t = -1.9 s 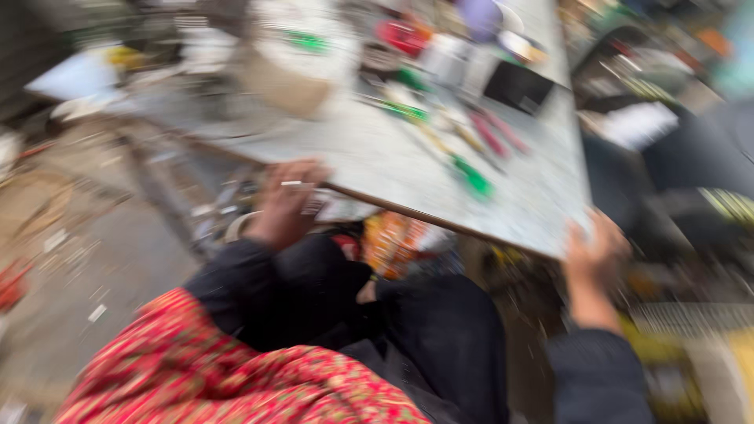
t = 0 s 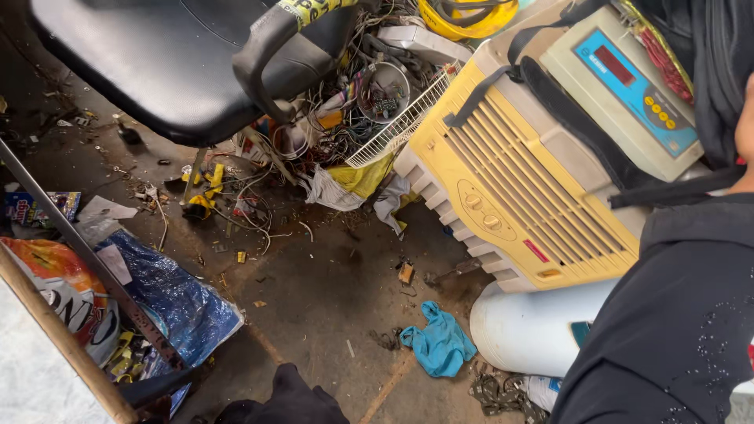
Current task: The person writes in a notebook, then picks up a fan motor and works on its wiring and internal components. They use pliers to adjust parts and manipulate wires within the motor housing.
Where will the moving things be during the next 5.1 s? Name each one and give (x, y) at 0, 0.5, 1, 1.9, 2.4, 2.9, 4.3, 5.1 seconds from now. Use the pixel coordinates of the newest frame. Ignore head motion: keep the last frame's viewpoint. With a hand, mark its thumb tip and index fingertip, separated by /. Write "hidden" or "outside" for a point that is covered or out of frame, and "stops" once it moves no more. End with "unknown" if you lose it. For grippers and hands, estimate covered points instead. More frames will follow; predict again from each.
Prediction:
small notebook: hidden hidden (500, 310) outside outside outside outside outside

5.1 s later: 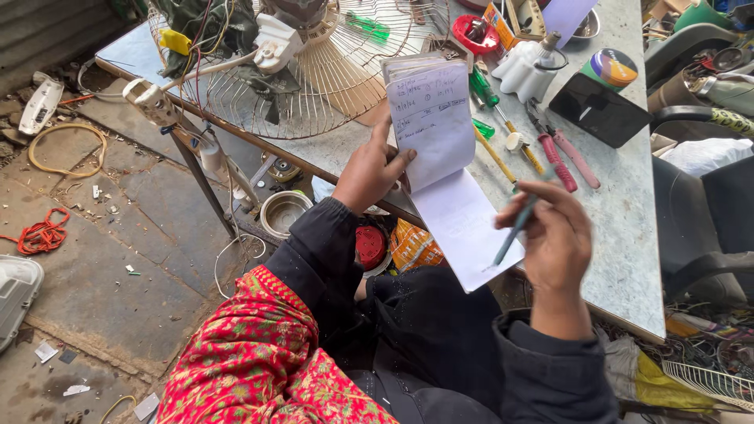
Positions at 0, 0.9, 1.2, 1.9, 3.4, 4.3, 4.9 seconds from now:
small notebook: (448, 174) (470, 198) (463, 196) (456, 178) (459, 174) (462, 174) (465, 188)
light blue pen: (518, 224) (491, 249) (587, 229) (513, 232) (511, 227) (515, 213) (502, 223)
left hand: (411, 156)/(387, 110) (455, 228)/(467, 193) (446, 222)/(453, 189) (453, 195)/(446, 180) (455, 197)/(452, 179) (454, 195)/(450, 177) (449, 206)/(445, 188)
right hand: (536, 205)/(529, 181) (461, 238)/(479, 211) (554, 210)/(510, 208) (469, 224)/(466, 211) (465, 219)/(468, 212) (465, 209)/(468, 206) (461, 218)/(466, 215)

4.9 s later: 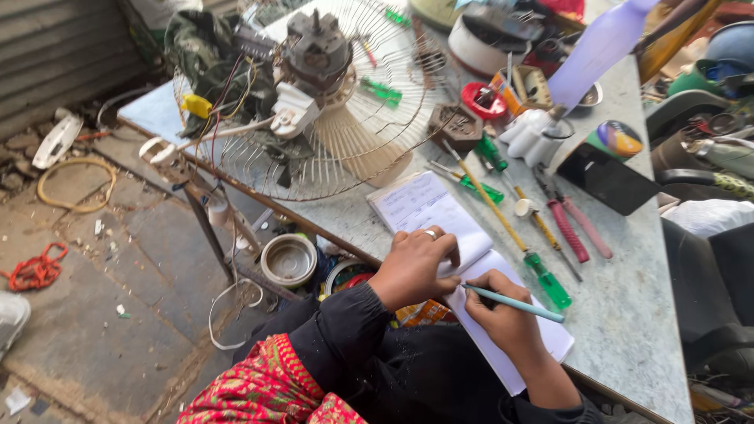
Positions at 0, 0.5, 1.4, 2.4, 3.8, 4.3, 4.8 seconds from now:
small notebook: (474, 265) (472, 271) (463, 263) (506, 301) (462, 272) (455, 275) (460, 280)
light blue pen: (514, 303) (539, 290) (524, 276) (563, 367) (471, 291) (486, 286) (470, 278)
left hand: (457, 283)/(452, 263) (454, 292)/(450, 272) (449, 285)/(439, 250) (492, 310)/(513, 251) (436, 247)/(446, 233) (423, 236)/(437, 231) (430, 260)/(431, 233)
right hand: (468, 295)/(474, 291) (487, 279)/(486, 274) (502, 254)/(499, 241) (547, 283)/(580, 290) (449, 266)/(463, 248) (456, 252)/(461, 244) (325, 241)/(324, 231)

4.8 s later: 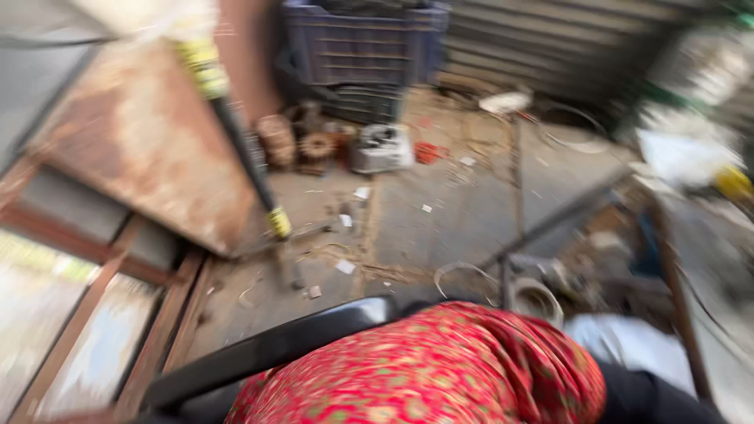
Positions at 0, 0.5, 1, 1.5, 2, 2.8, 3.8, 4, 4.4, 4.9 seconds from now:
fan neck housing with white hinge and wiring: (636, 196) (636, 196) (636, 196) (636, 196) (636, 196) (636, 196) (636, 196) (598, 169) (579, 187) (630, 271)
right hand: (632, 286)/(638, 278) (675, 305)/(683, 292) outside outside outside outside (724, 423)/(737, 385) outside/(746, 391) (626, 378)/(634, 349) (614, 274)/(644, 251)

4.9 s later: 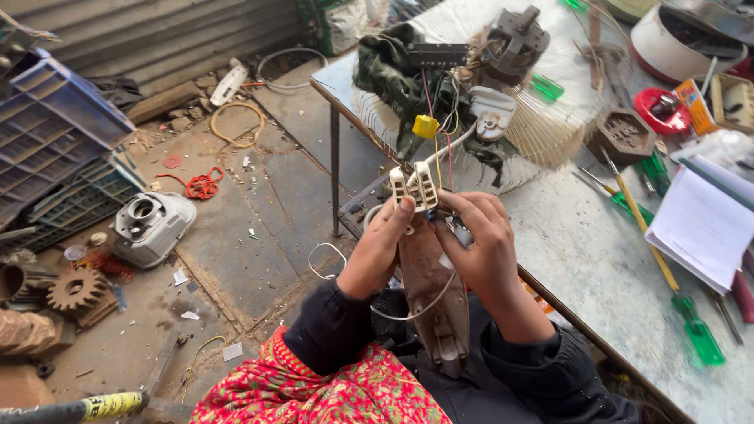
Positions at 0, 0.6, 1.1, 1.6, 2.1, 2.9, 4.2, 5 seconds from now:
fan neck housing with white hinge and wiring: (429, 259) (444, 267) (431, 264) (423, 257) (424, 231) (420, 230) (424, 229) (417, 225)
fan motor with wire guard and blades: (489, 85) (469, 87) stops
left hand: (403, 201)/(425, 191) (420, 216)/(445, 204) (416, 211)/(442, 200) (412, 213)/(430, 201) (419, 225)/(405, 208) (425, 247)/(424, 246) (429, 242)/(433, 248) (424, 242)/(430, 235)
right hand: (439, 224)/(444, 193) (451, 228)/(462, 208) (472, 255)/(476, 237) (459, 249)/(471, 219) (445, 239)/(448, 226) (440, 246)/(441, 235) (448, 243)/(441, 234) (442, 243)/(441, 234)

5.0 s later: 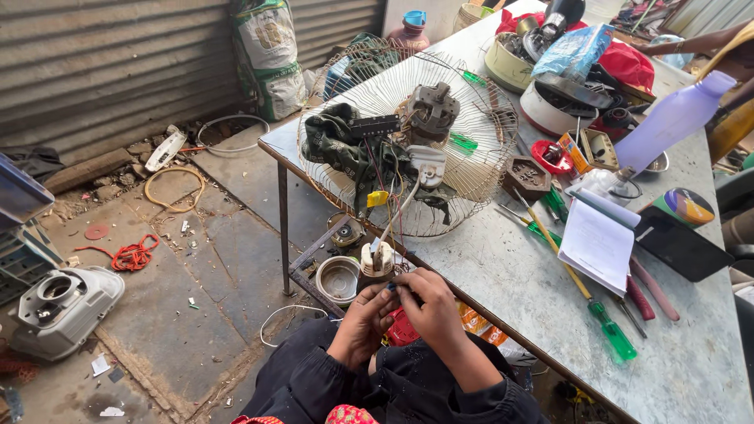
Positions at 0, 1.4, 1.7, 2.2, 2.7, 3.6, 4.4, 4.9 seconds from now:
right hand: (402, 289)/(400, 280) (397, 299)/(394, 280) (396, 297)/(400, 285) (403, 289)/(403, 281) (402, 298)/(406, 288) (404, 301)/(407, 292) (404, 299)/(406, 294) (403, 317)/(411, 297)

